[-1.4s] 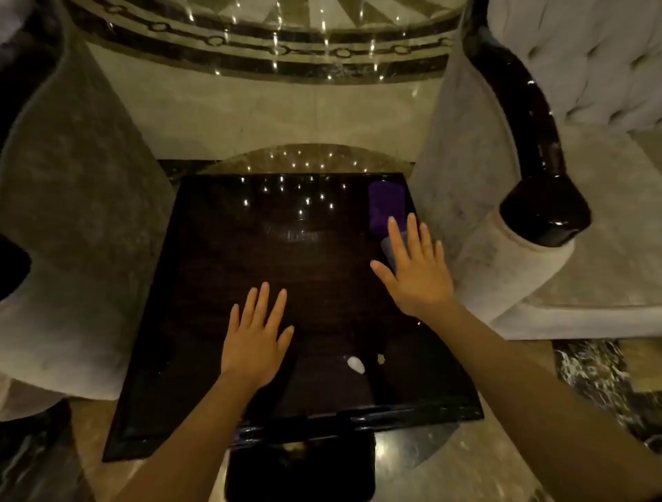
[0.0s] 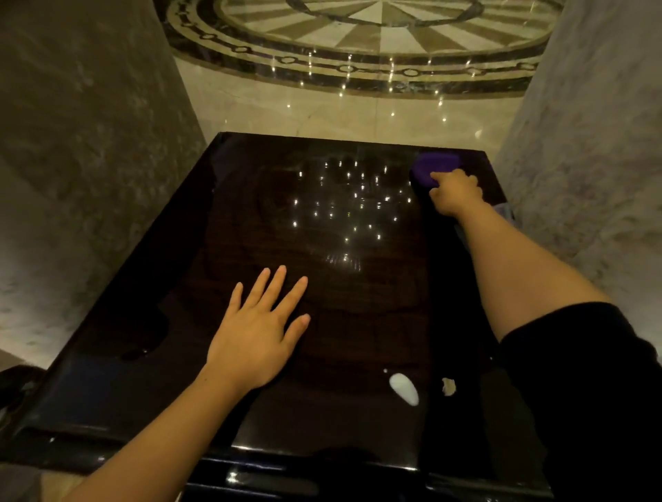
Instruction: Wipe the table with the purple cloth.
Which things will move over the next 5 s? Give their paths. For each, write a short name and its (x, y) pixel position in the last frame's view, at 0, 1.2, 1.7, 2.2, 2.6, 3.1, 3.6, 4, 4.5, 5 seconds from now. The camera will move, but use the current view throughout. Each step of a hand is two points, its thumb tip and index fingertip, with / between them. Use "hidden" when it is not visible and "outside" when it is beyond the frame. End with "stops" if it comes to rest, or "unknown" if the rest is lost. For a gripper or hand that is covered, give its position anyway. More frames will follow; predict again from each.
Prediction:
purple cloth: (434, 169) (534, 365) (458, 348) (355, 362) (324, 398) (296, 465) outside outside (417, 335) (450, 185)
small beige crumb: (448, 386) (448, 386) (448, 386) (353, 407) (330, 448) outside hidden hidden hidden hidden
left hand: (304, 311)/(298, 269) (301, 311)/(301, 275) (298, 311)/(299, 276) (296, 311)/(299, 276) (297, 311)/(300, 276) (296, 311)/(299, 276) (298, 309)/(301, 275) (298, 307)/(301, 272) (304, 308)/(302, 270) (313, 297)/(309, 260)
right hand: (434, 189)/(436, 173) (536, 417)/(542, 365) (449, 392)/(454, 343) (375, 403)/(355, 363) (353, 436)/(329, 398) outside/(303, 464) outside outside (445, 332)/(418, 336) (468, 175)/(451, 165)

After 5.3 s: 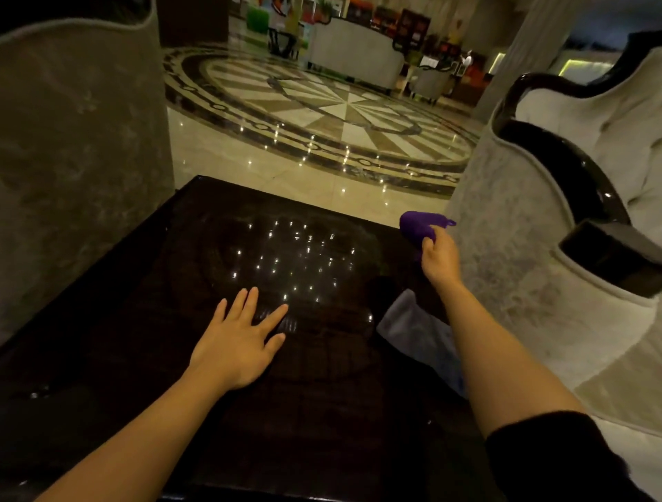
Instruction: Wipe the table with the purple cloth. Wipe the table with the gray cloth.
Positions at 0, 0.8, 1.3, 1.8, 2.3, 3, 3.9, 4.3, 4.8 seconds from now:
purple cloth: (423, 228) (404, 263) (413, 274) stops
gray cloth: (422, 336) (422, 336) (408, 331) (409, 333) (394, 352) (326, 405) (289, 491) outside outside
left hand: (283, 330)/(284, 295) (283, 331)/(284, 296) (276, 328)/(280, 299) (276, 330)/(280, 301) (275, 330)/(280, 302) (272, 331)/(278, 303) stops
right hand: (427, 238)/(427, 228) (412, 284)/(416, 257) (404, 345)/(403, 309) (398, 335)/(407, 310) (376, 349)/(384, 322) (299, 419)/(309, 376) outside/(245, 477) outside outside

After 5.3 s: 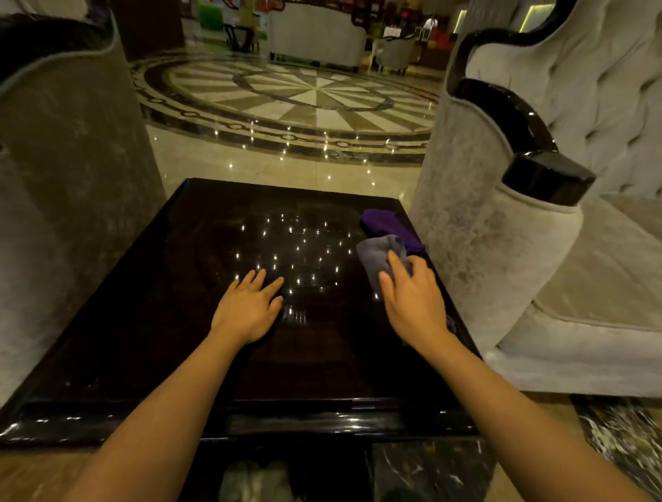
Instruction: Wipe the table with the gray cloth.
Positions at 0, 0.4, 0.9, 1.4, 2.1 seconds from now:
gray cloth: (388, 267) (414, 267) (408, 273) (409, 265) (409, 265)
left hand: (280, 293)/(280, 271) (282, 293)/(281, 270) (283, 293)/(282, 269) (283, 292)/(282, 268) (285, 289)/(280, 255)
right hand: (383, 271)/(392, 245) (405, 255)/(420, 243) (394, 271)/(405, 253) (397, 272)/(408, 255) (393, 278)/(412, 253)

